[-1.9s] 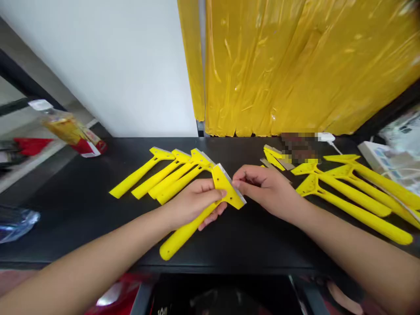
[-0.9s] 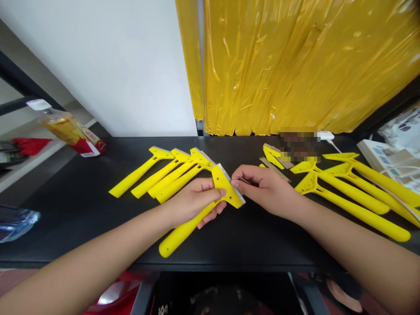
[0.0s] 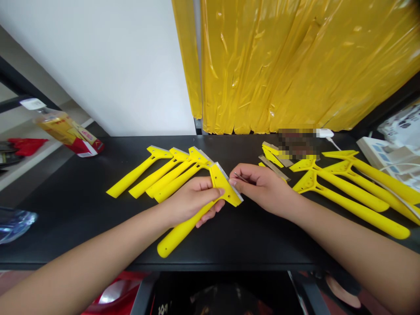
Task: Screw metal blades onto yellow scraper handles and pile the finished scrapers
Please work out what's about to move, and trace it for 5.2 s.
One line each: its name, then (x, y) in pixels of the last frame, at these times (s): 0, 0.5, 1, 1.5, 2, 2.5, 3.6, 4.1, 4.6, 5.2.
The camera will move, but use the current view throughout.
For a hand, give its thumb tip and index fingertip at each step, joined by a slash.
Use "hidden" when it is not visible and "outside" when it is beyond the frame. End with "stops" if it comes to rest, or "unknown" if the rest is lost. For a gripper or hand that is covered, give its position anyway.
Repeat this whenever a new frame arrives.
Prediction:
yellow scraper with metal blade: (202, 211) (202, 210) (202, 210) (227, 198) (225, 206) (227, 230) (195, 181) (194, 182) (195, 185) (194, 186)
small screwdriver: hidden hidden hidden (257, 173) (262, 177) hidden (240, 183) (239, 184) (248, 181) (251, 187)
left hand: (227, 189)/(221, 203) (226, 189)/(222, 204) (229, 189)/(221, 202) (217, 196)/(231, 179) (240, 219)/(234, 179) (260, 212)/(264, 227) (208, 153)/(216, 166) (208, 155)/(212, 167) (208, 158)/(213, 172) (209, 159)/(213, 174)
right hand: (230, 181)/(235, 189) (228, 185)/(233, 190) (228, 186)/(232, 191) (238, 168)/(244, 190) (235, 183)/(249, 189) (238, 183)/(241, 197) (235, 178)/(217, 170) (233, 178)/(219, 174) (233, 181)/(228, 181) (241, 191)/(240, 192)

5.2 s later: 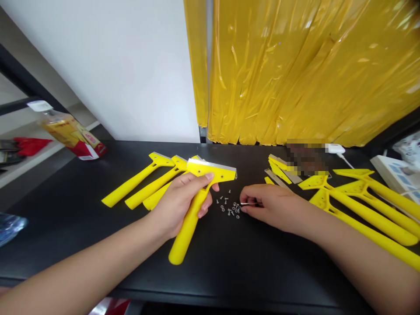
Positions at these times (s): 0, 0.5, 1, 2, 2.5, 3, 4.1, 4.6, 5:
yellow scraper with metal blade: (196, 203) (197, 207) (205, 226) (202, 217) (203, 219) (203, 219) (203, 222) (201, 221) (199, 217)
small screwdriver: (257, 205) (269, 187) (263, 206) (265, 197) (269, 195) (267, 194) (266, 194) (271, 186) (268, 174)
left hand: (213, 173)/(217, 190) (215, 175)/(218, 195) (227, 190)/(229, 214) (223, 184)/(219, 206) (223, 186)/(224, 202) (227, 191)/(225, 206) (228, 191)/(226, 207) (225, 187)/(222, 205) (220, 184)/(220, 203)
right hand: (246, 208)/(245, 209) (241, 194)/(245, 195) (242, 204)/(247, 201) (247, 191)/(240, 190) (241, 193)/(240, 185) (237, 195)/(242, 190) (238, 194)/(242, 191) (248, 172)/(246, 187) (261, 169)/(263, 171)

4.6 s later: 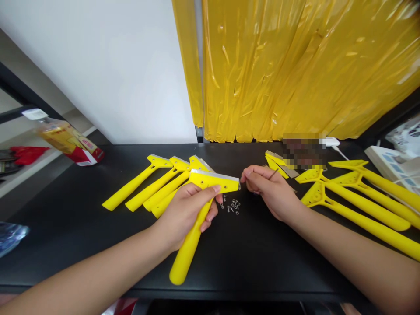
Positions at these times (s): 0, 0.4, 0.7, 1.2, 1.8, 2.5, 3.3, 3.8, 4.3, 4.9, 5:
small screwdriver: (268, 181) (264, 169) (273, 166) (257, 187) (253, 197) (261, 197) (262, 194) (264, 197) (265, 197) (263, 195) (262, 194)
left hand: (222, 184)/(220, 202) (218, 182)/(218, 200) (217, 181)/(217, 200) (216, 180)/(217, 198) (217, 179)/(218, 199) (217, 181)/(214, 196) (221, 187)/(217, 197) (220, 188)/(217, 198) stops
right hand: (244, 169)/(243, 183) (257, 165)/(260, 167) (271, 157)/(260, 153) (252, 191)/(248, 189) (250, 202)/(246, 203) (262, 201)/(258, 207) (259, 197)/(256, 204) (260, 201)/(253, 205) (262, 202)/(255, 205) (261, 201)/(253, 202) (260, 201)/(252, 202)

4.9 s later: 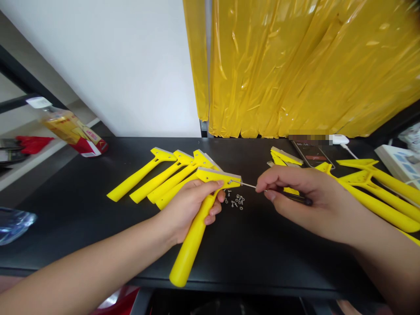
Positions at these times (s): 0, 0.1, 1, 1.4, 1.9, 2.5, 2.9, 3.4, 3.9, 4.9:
small silver screw: (230, 181) (231, 181) (232, 187) (233, 182) (233, 189) (236, 192) (236, 190) (235, 189) (235, 189) (238, 194)
left hand: (226, 183)/(222, 196) (228, 184)/(222, 195) (230, 185)/(223, 198) (228, 184)/(223, 194) (231, 185)/(225, 200) (232, 190)/(226, 207) (233, 188)/(226, 205) (232, 187)/(227, 202) (230, 187)/(226, 205) (235, 191)/(228, 207)
right hand: (267, 196)/(259, 197) (267, 196)/(258, 197) (266, 198)/(259, 199) (266, 192)/(260, 195) (265, 199)/(262, 201) (270, 192)/(258, 182) (270, 204)/(267, 193) (268, 203)/(264, 193) (273, 200)/(263, 195) (272, 196)/(271, 197)

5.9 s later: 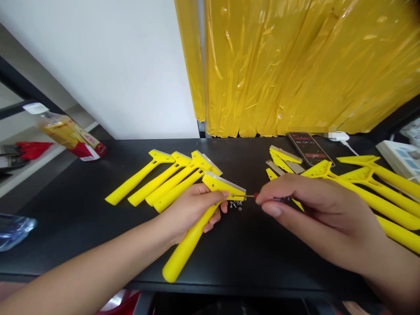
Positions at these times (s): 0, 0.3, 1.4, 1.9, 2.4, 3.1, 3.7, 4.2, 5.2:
yellow scraper with metal blade: (201, 221) (201, 221) (200, 221) (200, 221) (201, 221) (196, 204) (190, 197) (190, 196) (194, 190)
small screwdriver: (262, 197) (262, 192) (257, 192) (256, 191) (259, 194) (256, 187) (249, 186) (248, 179) (254, 219)
small silver screw: (234, 195) (232, 194) (231, 195) (231, 195) (232, 194) (220, 173) (215, 170) (214, 166) (210, 158)
left hand: (231, 192)/(226, 209) (231, 192)/(225, 207) (230, 191)/(224, 209) (230, 192)/(225, 209) (231, 191)/(225, 209) (219, 179)/(215, 194) (212, 175)/(203, 196) (207, 161)/(209, 179) (197, 161)/(209, 163)
right hand: (264, 207)/(254, 204) (265, 200)/(271, 194) (267, 203)/(256, 193) (267, 202)/(259, 191) (266, 202)/(264, 192) (255, 190)/(264, 197) (243, 189)/(249, 197) (247, 181)/(245, 190) (243, 211)/(243, 217)

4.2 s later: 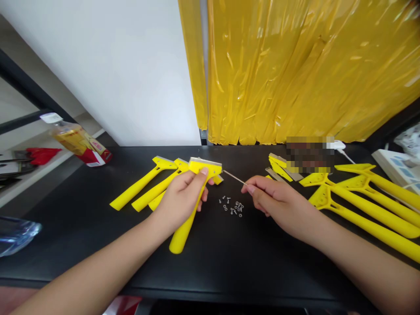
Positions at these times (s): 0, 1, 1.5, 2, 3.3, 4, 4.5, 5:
yellow scraper with metal blade: (193, 201) (197, 196) (207, 205) (223, 234) (219, 225) (220, 224) (217, 224) (209, 212)
small screwdriver: (249, 186) (255, 226) (279, 170) (257, 187) (255, 190) (256, 187) (255, 185) hidden
small silver screw: (216, 173) (212, 165) (235, 182) (259, 228) (254, 217) (254, 214) (251, 209) (240, 195)
left hand: (210, 169)/(211, 186) (200, 168)/(211, 169) (220, 177)/(225, 187) (244, 215)/(248, 229) (241, 202)/(234, 212) (239, 202)/(235, 206) (241, 204)/(235, 201) (230, 190)/(222, 193)
right hand: (248, 187)/(246, 196) (244, 217)/(244, 224) (255, 173)/(257, 174) (244, 201)/(244, 203) (241, 197)/(242, 200) (241, 197)/(245, 202) (241, 191)/(243, 197) (305, 135)/(303, 128)

